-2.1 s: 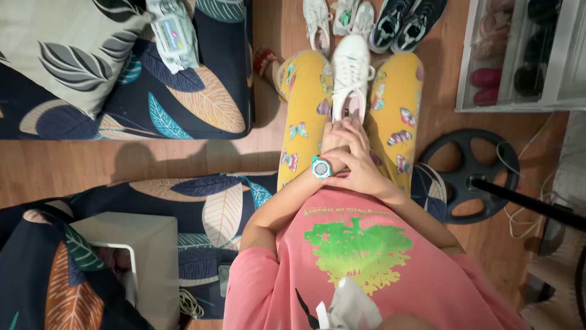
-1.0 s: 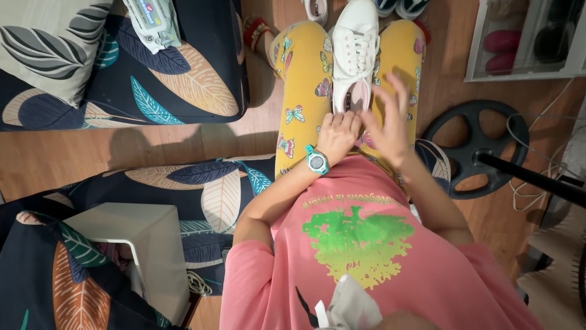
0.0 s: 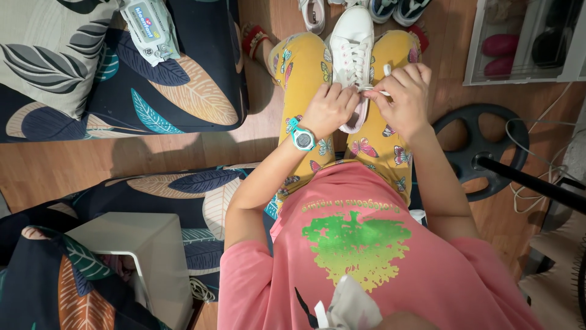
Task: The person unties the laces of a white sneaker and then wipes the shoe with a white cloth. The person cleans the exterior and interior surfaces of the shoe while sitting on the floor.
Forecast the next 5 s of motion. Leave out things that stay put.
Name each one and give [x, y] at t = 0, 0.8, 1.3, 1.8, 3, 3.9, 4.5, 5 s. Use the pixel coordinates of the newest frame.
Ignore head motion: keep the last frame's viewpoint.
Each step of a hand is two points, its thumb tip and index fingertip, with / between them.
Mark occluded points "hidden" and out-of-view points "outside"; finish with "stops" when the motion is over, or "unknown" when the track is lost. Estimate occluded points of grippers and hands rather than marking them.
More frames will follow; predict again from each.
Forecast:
white shoelace: [361, 87] [353, 90] [339, 97] [354, 61] [364, 69] [357, 62] [361, 83] [373, 89]
left hand: [348, 104]/[354, 90] [331, 124]/[331, 120] [310, 125]/[308, 119] [355, 86]/[356, 81] [377, 88]/[371, 64] [364, 95]/[362, 87] [367, 108]/[374, 98] [349, 98]/[353, 80]
right hand: [365, 93]/[380, 92] [351, 99]/[359, 97] [349, 104]/[353, 94] [317, 153]/[324, 137] [391, 82]/[397, 64] [358, 131]/[393, 65] [370, 104]/[369, 90] [414, 85]/[416, 86]

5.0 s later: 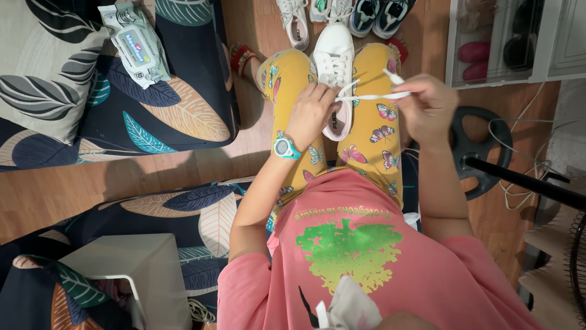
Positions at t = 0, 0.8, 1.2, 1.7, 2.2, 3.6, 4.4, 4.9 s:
white shoelace: [359, 96] [382, 97] [383, 95] [357, 99] [336, 104] [336, 101] [338, 88] [342, 100]
left hand: [337, 107]/[339, 89] [340, 116]/[335, 112] [341, 118]/[347, 100] [309, 158]/[302, 156] [355, 144]/[362, 133] [330, 123]/[337, 111] [338, 104]/[338, 95] [337, 116]/[339, 107]
right hand: [396, 91]/[399, 91] [492, 84]/[487, 87] [494, 87]/[492, 87] [490, 89]/[491, 87] [363, 113]/[361, 103] [344, 116]/[344, 108] [349, 100]/[347, 96] [345, 128]/[355, 117]

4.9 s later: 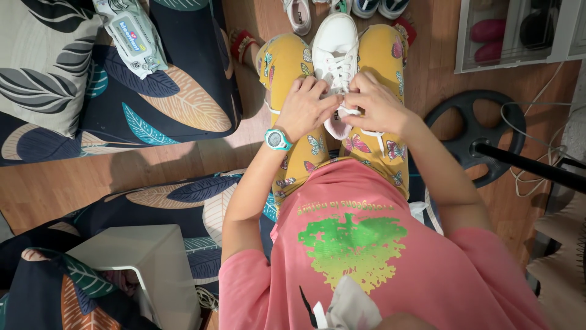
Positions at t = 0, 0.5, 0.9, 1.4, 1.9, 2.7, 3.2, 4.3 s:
white shoelace: [342, 92] [364, 100] [354, 90] [314, 106] [331, 110] [356, 99] [361, 101] [351, 105]
left hand: [337, 109]/[339, 99] [333, 105]/[335, 95] [334, 103]/[328, 100] [220, 144]/[217, 146] [296, 112]/[293, 97] [335, 90]/[331, 90] [338, 104]/[327, 92] [309, 78]/[304, 92]
right hand: [346, 121]/[355, 109] [535, 78]/[523, 94] [388, 109]/[404, 93] [341, 109]/[347, 88] [335, 110]/[332, 108] [417, 111]/[419, 111] [482, 105]/[487, 101] [434, 105]/[431, 101]

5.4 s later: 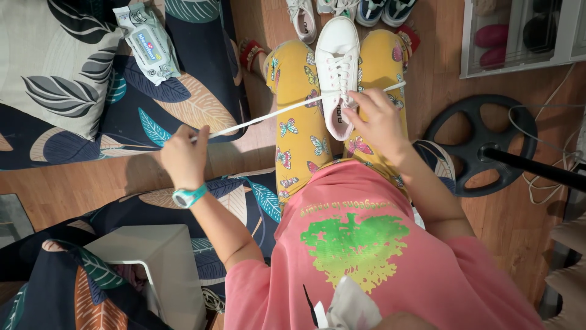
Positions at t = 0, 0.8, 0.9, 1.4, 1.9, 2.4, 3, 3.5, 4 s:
white shoelace: [316, 99] [349, 106] [350, 106] [344, 88] [345, 99] [350, 100] [365, 104] [346, 99] [342, 91]
left hand: [208, 127]/[195, 136] [339, 110]/[344, 102] [337, 109]/[340, 102] [338, 102]/[341, 96] [344, 108]/[345, 99] [333, 111]/[328, 86] [330, 116]/[323, 109] [411, 138]/[432, 117] [338, 101]/[334, 96]
right hand: [347, 110]/[353, 95] [359, 94]/[364, 93] [362, 96]/[367, 94] [347, 131]/[352, 124] [351, 102]/[355, 98] [371, 114]/[378, 105] [468, 133]/[475, 128] [308, 181]/[295, 172] [354, 102]/[353, 87]

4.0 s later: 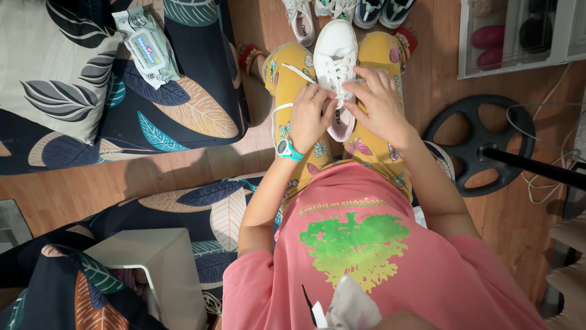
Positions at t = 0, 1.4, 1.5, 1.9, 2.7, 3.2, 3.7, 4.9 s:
white shoelace: [339, 92] [345, 81] [343, 82] [338, 84] [322, 85] [311, 87] [342, 95] [336, 90]
left hand: [335, 102]/[331, 97] [335, 89]/[338, 77] [336, 83]/[334, 74] [338, 89]/[330, 90] [295, 64]/[284, 88] [252, 61]/[242, 84] [322, 100]/[319, 86] [335, 88]/[333, 85]
right hand: [351, 103]/[350, 87] [338, 111]/[348, 85] [341, 111]/[347, 86] [342, 109]/[348, 81] [344, 108]/[347, 83] [344, 110]/[347, 84] [359, 106]/[360, 102] [339, 97]/[343, 90]

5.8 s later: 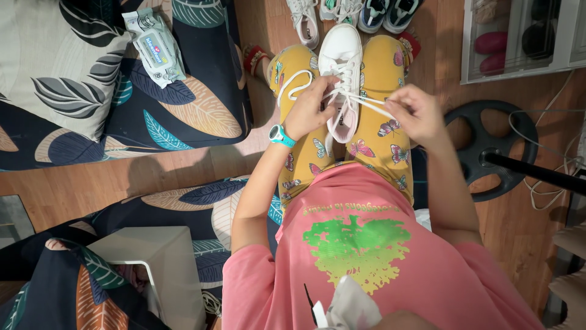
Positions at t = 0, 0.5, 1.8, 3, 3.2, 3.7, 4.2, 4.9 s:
white shoelace: [353, 97] [371, 103] [347, 89] [322, 90] [315, 89] [352, 102] [378, 92] [374, 90]
left hand: [334, 108]/[336, 81] [336, 109]/[336, 88] [341, 92]/[338, 88] [277, 60]/[277, 64] [234, 60]/[232, 65] [367, 153]/[380, 143] [348, 98]/[351, 91] [368, 130]/[364, 128]
right hand: [386, 106]/[389, 105] [506, 141]/[508, 143] [351, 104]/[352, 91] [343, 108]/[354, 87] [344, 109]/[353, 88] [336, 120]/[332, 98] [516, 82]/[501, 85] [395, 116]/[401, 93]

